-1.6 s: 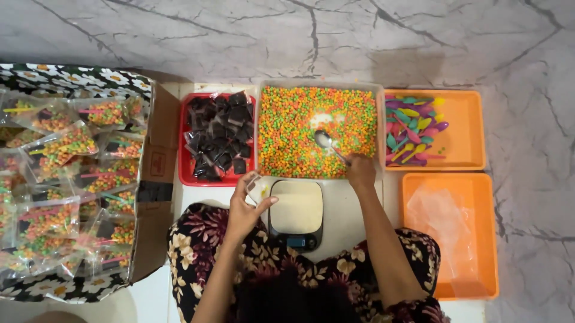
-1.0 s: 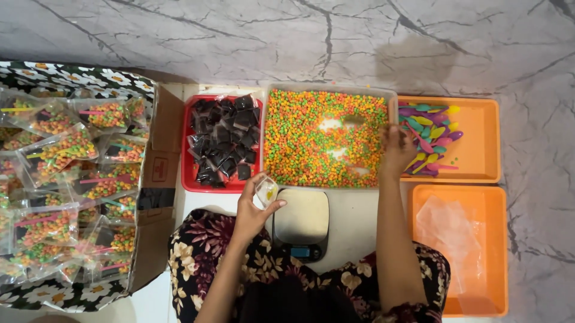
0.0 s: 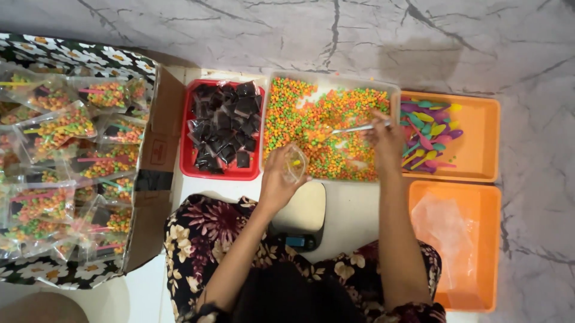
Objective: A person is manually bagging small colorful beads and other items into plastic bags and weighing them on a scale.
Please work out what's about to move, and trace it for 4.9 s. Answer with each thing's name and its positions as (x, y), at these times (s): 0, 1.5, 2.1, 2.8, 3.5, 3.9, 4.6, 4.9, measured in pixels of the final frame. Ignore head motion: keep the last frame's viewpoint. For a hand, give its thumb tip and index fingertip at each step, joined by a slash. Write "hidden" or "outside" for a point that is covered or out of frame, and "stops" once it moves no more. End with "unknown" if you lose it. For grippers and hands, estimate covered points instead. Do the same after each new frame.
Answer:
metal spoon: (346, 131) (343, 143) (355, 141) (340, 160) (344, 131) (366, 136) (337, 160) (361, 136)
clear bag with yellow plastic spoon: (294, 164) (289, 155) (314, 149) (277, 147) (318, 139) (302, 138) (288, 166) (305, 156)
left hand: (312, 181)/(294, 145) (309, 173)/(287, 133) (330, 163)/(315, 125) (298, 157)/(282, 121) (326, 147)/(317, 111) (322, 151)/(301, 122) (278, 161)/(282, 146) (291, 160)/(296, 144)
right hand: (375, 121)/(375, 110) (374, 138)/(375, 130) (383, 148)/(386, 132) (354, 153)/(354, 147) (362, 128)/(366, 110) (400, 152)/(401, 138) (364, 163)/(363, 155) (403, 139)/(403, 129)

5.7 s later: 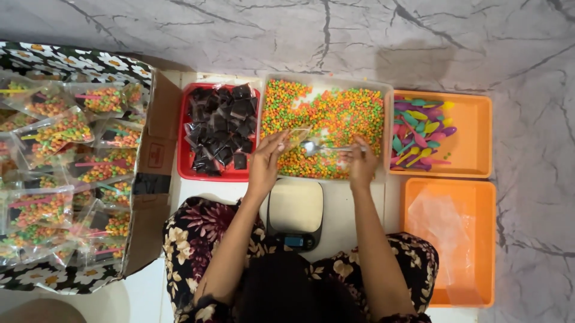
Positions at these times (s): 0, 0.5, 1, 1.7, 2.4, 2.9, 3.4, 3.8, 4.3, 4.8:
metal spoon: (329, 149) (352, 130) (351, 161) (341, 154) stops
clear bag with yellow plastic spoon: (294, 144) (312, 141) (306, 170) (305, 215) (298, 220) (298, 220) (297, 219) (267, 214) (222, 151) (220, 135)
left hand: (281, 145)/(286, 129) (299, 145)/(305, 130) (293, 160)/(298, 152) (281, 219)/(278, 198) (254, 222)/(255, 210) (254, 224)/(256, 211) (259, 224)/(259, 211) (233, 193)/(233, 179) (228, 123)/(227, 115) (237, 118)/(235, 111)
right hand: (355, 144)/(357, 136) (389, 127)/(391, 110) (373, 175)/(391, 156) (330, 212)/(336, 203) (345, 205)/(349, 197) (343, 206)/(347, 198) (322, 210)/(329, 202) (303, 201)/(306, 194) (273, 154)/(272, 145) (265, 143)/(261, 134)

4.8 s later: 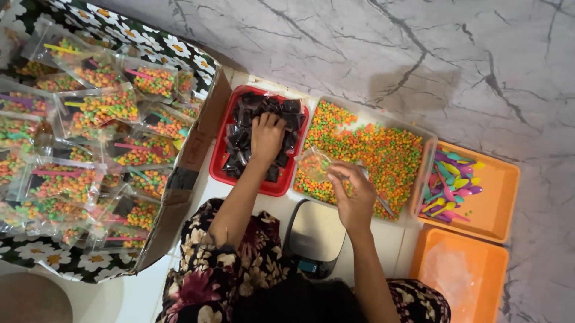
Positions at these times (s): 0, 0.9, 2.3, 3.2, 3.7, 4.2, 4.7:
clear bag with yellow plastic spoon: (315, 166) (352, 284) (358, 314) (359, 319) outside outside outside
small dark brown sachet: (269, 118) (344, 257) hidden hidden hidden hidden hidden
left hand: (283, 130)/(283, 124) (342, 243)/(345, 240) (346, 291)/(343, 262) (357, 303)/(360, 296) (363, 317)/(362, 301) (368, 318)/(367, 310) (372, 322)/(373, 307)
right hand: (331, 173)/(330, 164) (349, 258)/(352, 259) (360, 319)/outside (371, 305)/(380, 313) (370, 308)/(387, 301) (371, 311)/(394, 307) (379, 321)/(400, 322)

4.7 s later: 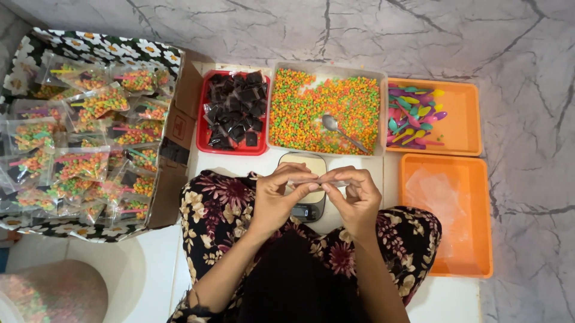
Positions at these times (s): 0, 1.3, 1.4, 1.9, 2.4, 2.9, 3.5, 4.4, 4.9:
clear bag with yellow plastic spoon: (312, 187) (242, 182) (216, 184) (108, 161) (140, 149) stops
small dark brown sachet: hidden (232, 183) (208, 181) (94, 165) hidden hidden hidden hidden hidden
empty clear plastic bag: hidden hidden hidden hidden hidden hidden (437, 194) (421, 194) (395, 197)
left hand: (318, 188)/(316, 176) (229, 170)/(228, 164) (198, 169)/(199, 165) (71, 164)/(67, 164) (123, 150)/(112, 143) (219, 166)/(213, 153) (259, 186)/(255, 174) (285, 198)/(287, 187) (374, 197)/(370, 164)
right hand: (321, 184)/(335, 177) (360, 179)/(365, 174) (354, 175)/(358, 170) (346, 175)/(348, 172) (346, 175)/(349, 173) (355, 179)/(358, 171) (457, 193)/(465, 188) (434, 191)/(434, 173) (405, 197)/(415, 193)

